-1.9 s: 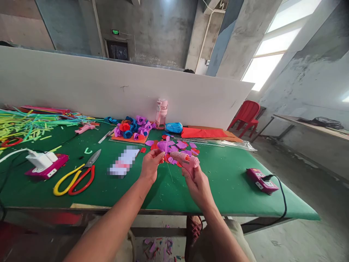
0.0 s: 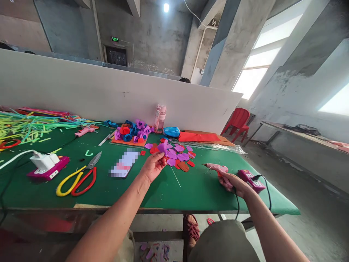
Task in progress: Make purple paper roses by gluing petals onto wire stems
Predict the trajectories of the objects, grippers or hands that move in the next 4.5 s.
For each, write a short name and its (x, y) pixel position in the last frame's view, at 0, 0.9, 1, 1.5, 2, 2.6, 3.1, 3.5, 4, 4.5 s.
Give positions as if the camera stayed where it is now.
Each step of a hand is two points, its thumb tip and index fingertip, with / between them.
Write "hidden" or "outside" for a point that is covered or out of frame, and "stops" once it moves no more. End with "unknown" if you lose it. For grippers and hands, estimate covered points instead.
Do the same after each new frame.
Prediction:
purple paper rose on wire stem: (163, 148) (166, 148) (167, 148) (171, 150) (172, 151) (171, 150) (171, 150) (170, 151) (177, 155) (175, 154)
left hand: (165, 154)/(162, 154) (170, 154)/(168, 154) (169, 154)/(167, 153) (174, 156)/(171, 156) (176, 157)/(172, 156) (175, 156)/(171, 154) (173, 156)/(169, 154) (173, 156)/(170, 156) (178, 162)/(177, 160) (178, 160)/(179, 159)
right hand: (217, 170)/(220, 179) (180, 151)/(171, 155) (182, 150)/(171, 154) (185, 155)/(174, 157) (183, 158)/(175, 157) (181, 160)/(174, 156) (180, 161)/(174, 155) (185, 158)/(179, 158) (182, 161)/(180, 165) (180, 162)/(179, 165)

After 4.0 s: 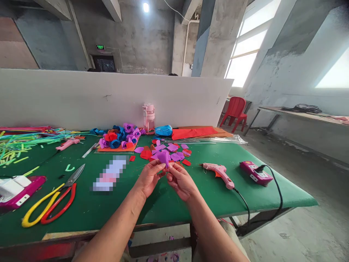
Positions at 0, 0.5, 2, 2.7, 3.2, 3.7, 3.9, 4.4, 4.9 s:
pink hot glue gun: (219, 172) (219, 172) (219, 172) (219, 172) (219, 172) (219, 172) (218, 171) (217, 169) (203, 158)
purple paper rose on wire stem: (164, 157) (161, 157) (163, 157) (164, 157) (159, 150) (167, 157) (165, 157) (163, 157) (160, 155)
left hand: (166, 165)/(165, 164) (165, 163)/(167, 162) (162, 161)/(165, 162) (167, 164)/(171, 166) (164, 160)/(166, 162) (173, 168)/(170, 165) (170, 168)/(165, 163) (170, 167)/(166, 164) (164, 164)/(161, 162)
right hand: (169, 164)/(169, 168) (167, 166)/(167, 169) (165, 167)/(163, 170) (167, 165)/(164, 173) (172, 161)/(168, 162) (177, 160)/(172, 160) (206, 154)/(201, 153) (224, 178)/(226, 180) (202, 165)/(201, 167)

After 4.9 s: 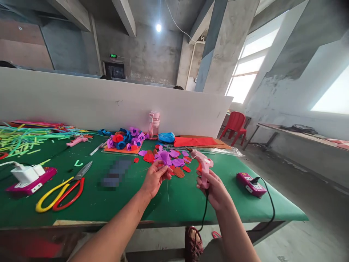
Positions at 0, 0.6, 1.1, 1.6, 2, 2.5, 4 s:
pink hot glue gun: (203, 163) (193, 162) (188, 165) stops
left hand: (169, 166)/(165, 164) (170, 164)/(168, 167) (168, 163)/(167, 169) stops
right hand: (202, 169)/(201, 171) (192, 171)/(192, 174) (187, 175)/(187, 175) (186, 177)/(185, 168) (186, 178)/(185, 167) (186, 178)/(184, 168) (188, 178)/(185, 171)

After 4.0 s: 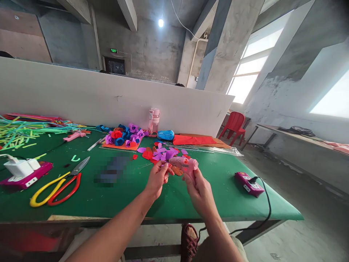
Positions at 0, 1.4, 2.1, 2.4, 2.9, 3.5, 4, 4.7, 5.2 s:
pink hot glue gun: (186, 164) (209, 162) (215, 172) (211, 175) (214, 177) stops
purple paper rose on wire stem: (169, 155) (170, 155) (171, 153) (167, 151) (172, 156) (176, 154) (177, 158) (173, 163) (175, 165)
left hand: (170, 162)/(168, 167) (171, 161)/(171, 165) (171, 163)/(168, 165) (169, 163)/(166, 164) (174, 167)/(172, 169) (175, 165)/(174, 167) (176, 169)/(178, 171) (172, 168)/(174, 168) (173, 168)/(175, 170)
right hand: (187, 176)/(184, 169) (208, 166)/(204, 170) (212, 172)/(215, 180) (214, 173)/(217, 176) (177, 164)/(172, 164) (172, 166)/(172, 163) (174, 166)/(173, 165) (171, 169)/(172, 159) (174, 168)/(172, 165)

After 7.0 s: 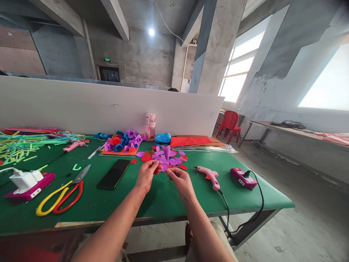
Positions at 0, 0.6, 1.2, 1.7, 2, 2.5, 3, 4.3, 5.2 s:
purple paper rose on wire stem: (166, 153) (163, 154) (164, 155) (145, 144) (146, 147) (151, 150) (153, 151) (164, 160) (164, 160)
purple paper petal: hidden hidden hidden hidden hidden hidden (169, 152) (163, 181) (166, 188)
left hand: (160, 161)/(161, 164) (168, 166)/(168, 168) (168, 165)/(167, 167) (147, 155)/(146, 155) (146, 155)/(147, 158) (149, 157)/(150, 160) (149, 157)/(150, 160) (168, 171)/(165, 174) (169, 181)/(166, 182)
right hand: (166, 169)/(165, 173) (165, 171)/(165, 175) (164, 172)/(164, 175) (184, 166)/(183, 173) (175, 166)/(175, 171) (167, 161)/(165, 162) (168, 160)/(166, 162) (163, 178)/(164, 183) (212, 182)/(217, 185)

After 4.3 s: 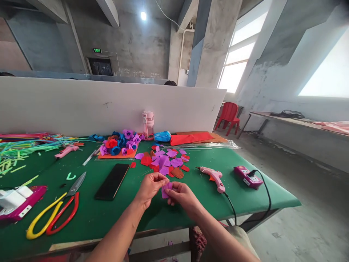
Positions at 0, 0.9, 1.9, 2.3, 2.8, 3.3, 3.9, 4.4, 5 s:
pink hot glue gun: (214, 175) (213, 174) (189, 193) (185, 193) (182, 194) (182, 194) (182, 194) (183, 193) (186, 192)
purple paper petal: (166, 190) (170, 195) stops
left hand: (171, 179)/(168, 181) (172, 188)/(169, 189) (166, 190)/(168, 191) stops
right hand: (166, 187)/(167, 191) (216, 184)/(222, 187) (193, 202)/(193, 204) (189, 203)/(191, 208) (187, 204)/(189, 209) (186, 204)/(188, 208) (187, 203)/(193, 208) (187, 201)/(192, 206) (190, 199)/(190, 201)

